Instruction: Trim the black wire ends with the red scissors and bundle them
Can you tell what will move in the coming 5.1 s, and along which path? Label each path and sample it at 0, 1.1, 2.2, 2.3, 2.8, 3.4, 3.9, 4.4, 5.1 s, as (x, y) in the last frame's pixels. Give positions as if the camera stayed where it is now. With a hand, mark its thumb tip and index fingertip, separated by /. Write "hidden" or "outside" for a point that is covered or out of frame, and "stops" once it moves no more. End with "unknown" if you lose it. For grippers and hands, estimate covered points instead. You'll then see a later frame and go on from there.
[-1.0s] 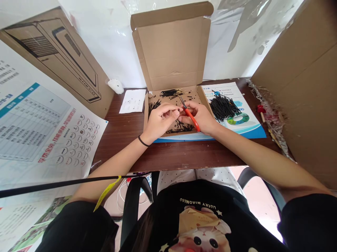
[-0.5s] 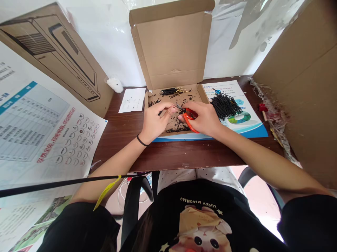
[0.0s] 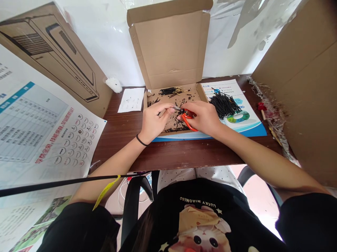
red scissors: (185, 116) (191, 109) (190, 110) (190, 110) (192, 109) (191, 111) (187, 114) stops
left hand: (176, 108)/(177, 110) (162, 95)/(162, 105) (179, 107)/(180, 108) (178, 107)/(179, 108) (166, 97)/(168, 102) (177, 106)/(175, 108) stops

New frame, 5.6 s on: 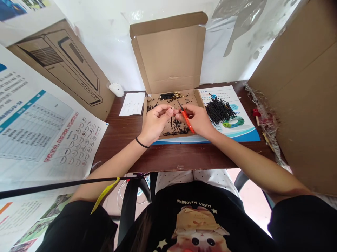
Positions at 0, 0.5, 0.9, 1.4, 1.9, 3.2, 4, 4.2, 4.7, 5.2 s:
red scissors: (185, 116) (186, 116) (185, 117) (185, 117) (189, 113) (211, 104) (192, 112) stops
short black wire: (172, 119) (175, 111) (176, 112) (178, 112) (179, 110) hidden hidden hidden hidden hidden
short black wire: hidden hidden hidden hidden hidden (157, 115) (170, 111) (174, 110) (180, 114) (178, 111)
left hand: (175, 108)/(173, 109) (177, 107)/(174, 108) (179, 109)/(175, 110) (180, 110)/(176, 111) (179, 110)/(176, 110) (159, 118)/(156, 119) (164, 103)/(162, 104) (166, 105)/(164, 104) (182, 116)/(178, 116) (179, 112)/(179, 113)
right hand: (173, 118)/(177, 115) (178, 114)/(180, 112) (177, 115)/(180, 113) (179, 115)/(181, 115) (178, 112)/(180, 109) (213, 103)/(211, 103) (181, 116)/(181, 108) (178, 115)/(180, 108) (180, 112)/(182, 106) (182, 110)/(183, 103)

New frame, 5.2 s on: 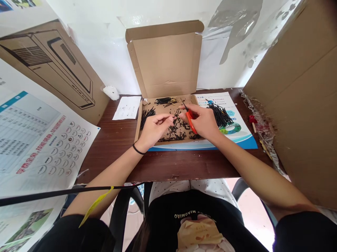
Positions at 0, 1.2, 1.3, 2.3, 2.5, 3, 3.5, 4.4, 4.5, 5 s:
red scissors: (189, 116) (183, 124) (183, 124) (184, 123) (183, 123) (184, 124) (183, 123) (183, 124) (183, 124) (189, 118)
right hand: (179, 116)/(179, 109) (173, 123)/(178, 121) (173, 123)/(178, 122) (174, 122)/(183, 125) (174, 124)/(180, 124) (173, 122)/(188, 128) (173, 124)/(184, 127) (173, 124)/(182, 125) (173, 124)/(181, 125) (173, 121)/(179, 119)

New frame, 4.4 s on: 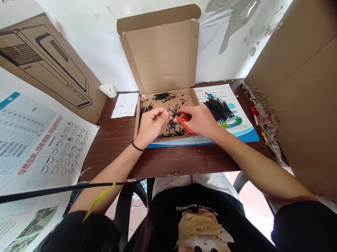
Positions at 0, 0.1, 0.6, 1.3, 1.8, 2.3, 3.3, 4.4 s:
red scissors: (182, 119) (181, 120) (187, 113) (188, 112) (186, 114) (186, 114) (182, 121) (182, 119)
left hand: (171, 112)/(171, 116) (171, 112)/(170, 116) (172, 113)/(173, 113) (157, 102)/(158, 111) (174, 115)/(173, 115) stops
right hand: (171, 119)/(180, 121) (171, 120)/(180, 120) (171, 116)/(177, 114) (172, 122)/(176, 111) (171, 124)/(175, 115) (170, 122)/(176, 115) (171, 120)/(177, 118) (171, 117)/(182, 121)

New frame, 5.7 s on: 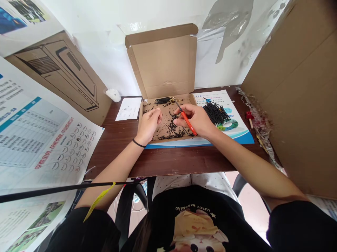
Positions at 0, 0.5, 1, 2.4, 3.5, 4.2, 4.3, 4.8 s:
red scissors: (185, 118) (203, 108) (208, 107) (185, 119) (182, 122) stops
short black wire: hidden hidden hidden (166, 112) (172, 118) stops
left hand: (160, 109)/(160, 120) (157, 122)/(156, 121) (153, 121)/(153, 126) (165, 110)/(164, 108) (172, 117)/(171, 115) stops
right hand: (171, 125)/(175, 116) (200, 107)/(198, 105) (207, 106)/(207, 104) (171, 121)/(176, 120) (172, 122)/(179, 122) (171, 123)/(178, 123) (172, 123)/(178, 122) (173, 119)/(185, 124)

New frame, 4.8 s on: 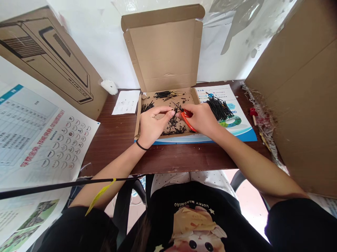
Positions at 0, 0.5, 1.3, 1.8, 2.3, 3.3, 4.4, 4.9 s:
right hand: (174, 113)/(186, 120) (173, 118)/(181, 119) (170, 119)/(175, 110) (171, 120)/(174, 114) (174, 117)/(182, 116) (174, 116)/(187, 119) (171, 116)/(178, 116) (174, 118)/(176, 112)

